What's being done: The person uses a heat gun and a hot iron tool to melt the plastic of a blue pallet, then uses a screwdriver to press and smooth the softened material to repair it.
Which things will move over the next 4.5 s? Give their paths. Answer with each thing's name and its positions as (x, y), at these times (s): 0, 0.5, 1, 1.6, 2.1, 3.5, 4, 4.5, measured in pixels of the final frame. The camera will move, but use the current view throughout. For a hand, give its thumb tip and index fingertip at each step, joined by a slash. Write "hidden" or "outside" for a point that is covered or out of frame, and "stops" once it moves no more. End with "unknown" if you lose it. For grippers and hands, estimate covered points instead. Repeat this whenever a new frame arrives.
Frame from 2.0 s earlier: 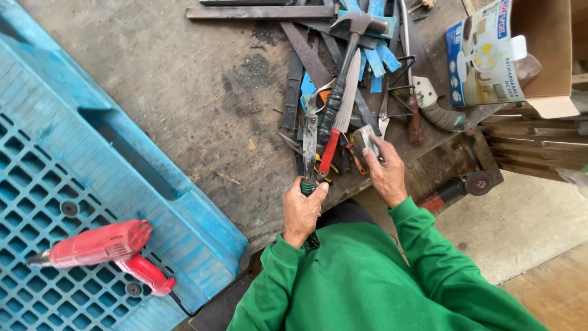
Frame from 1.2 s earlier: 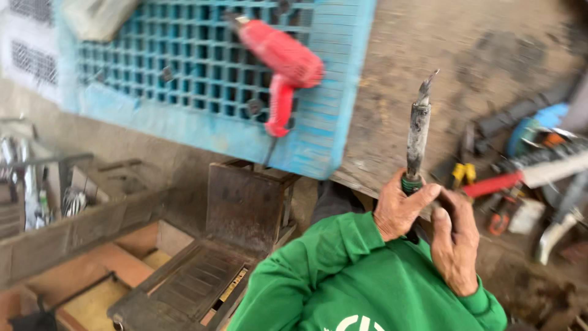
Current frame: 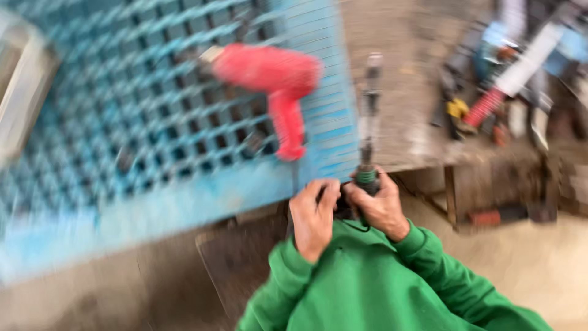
green-handled soldering iron: (368, 138) (391, 148) (432, 138) (419, 143) (405, 194) (129, 310) (141, 317) (191, 295)
red heat gun: (268, 74) (268, 74) (268, 74) (268, 74) (268, 74) (268, 74) (268, 74) (208, 167)
pair of screwdrivers with orange and brown handles: (496, 123) (496, 123) (496, 123) (360, 142) (342, 207) (102, 308) (120, 312) (133, 322)
left hand: (336, 186)/(336, 183) (352, 191)/(353, 180) (401, 143)/(358, 123) (377, 148)/(352, 148) (351, 228)/(348, 213) outside outside (158, 290)/(124, 271)
right hand: (351, 190)/(357, 179) (363, 187)/(369, 179) (401, 172)/(409, 165) (390, 171)/(396, 164) (366, 229)/(370, 219) outside/(141, 330) outside (187, 321)/(192, 311)

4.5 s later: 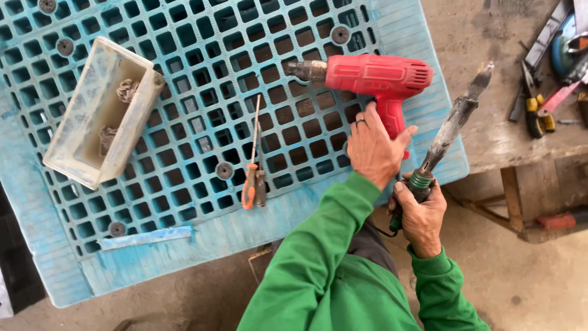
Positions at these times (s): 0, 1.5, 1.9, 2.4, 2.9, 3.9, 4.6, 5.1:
green-handled soldering iron: (435, 152) (363, 230) (342, 252) (322, 261) (316, 256) (322, 243) (313, 242) (306, 241)
red heat gun: (377, 78) (345, 260) (315, 279) (305, 289) (305, 287) (306, 269) (302, 286) (301, 284)
left hand: (416, 129)/(372, 103) (324, 295)/(312, 271) (308, 305)/(298, 291) (303, 311)/(290, 294) (303, 309)/(290, 292) (300, 290)/(299, 282) (296, 314)/(282, 300) (303, 311)/(290, 297)
right hand: (398, 185)/(407, 177) (351, 239)/(357, 233) (326, 274)/(331, 265) (319, 278)/(313, 271) (309, 282)/(314, 266) (317, 262)/(318, 256) (311, 271)/(306, 264) (309, 273)/(309, 261)

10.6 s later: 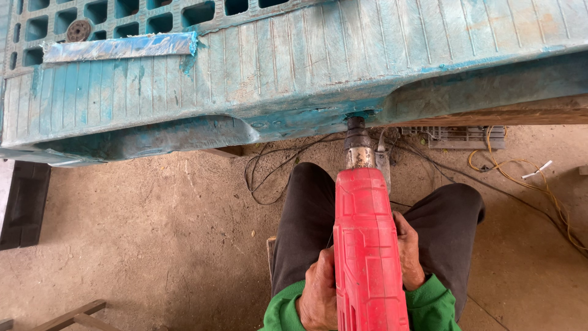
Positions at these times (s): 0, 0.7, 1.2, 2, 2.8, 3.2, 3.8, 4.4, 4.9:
green-handled soldering iron: (385, 173) hidden hidden hidden hidden hidden (387, 185) (385, 193) (395, 225)
red heat gun: (367, 237) (372, 236) (375, 237) (379, 236) (377, 238) (378, 238) (367, 242) (347, 234) (346, 239)
left hand: (371, 283)/(348, 242) (374, 285)/(352, 243) (372, 286)/(352, 243) (377, 284)/(354, 240) (377, 287)/(357, 244) (373, 285)/(357, 242) (375, 292)/(352, 250) (357, 281)/(339, 252) (362, 288)/(352, 259)
right hand: (373, 233)/(376, 220) (380, 251)/(387, 219) (360, 257)/(380, 221) (363, 259)/(376, 226) (367, 256)/(369, 227) (374, 249)/(368, 225) (374, 238)/(377, 223) (378, 227)/(381, 221) (388, 266)/(405, 243)

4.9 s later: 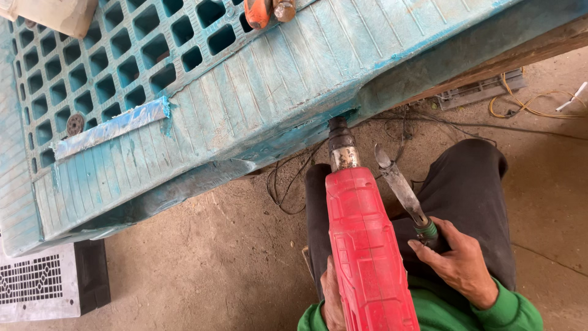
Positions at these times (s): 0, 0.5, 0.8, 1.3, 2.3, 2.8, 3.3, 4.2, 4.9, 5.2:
green-handled soldering iron: (411, 204) (437, 181) (420, 171) (428, 182) (423, 185) (420, 191) (434, 187) stops
red heat gun: (365, 239) (383, 243) (387, 248) (388, 246) (380, 246) (382, 250) (397, 251) (400, 247) (404, 249) (405, 247)
left hand: (393, 281)/(376, 260) (352, 269)/(389, 258) (403, 299)/(378, 260) (403, 298)/(373, 266) (406, 291)/(385, 252) (366, 278)/(384, 256) (411, 310)/(383, 257) (419, 313)/(385, 258) (426, 309)/(385, 261) (427, 310)/(386, 260)
right hand: (415, 246)/(426, 219) (435, 225)/(451, 199) (418, 221)/(427, 194) (428, 230)/(443, 201) (429, 233)/(446, 201) (421, 237)/(437, 205) (433, 234)/(446, 202) stops

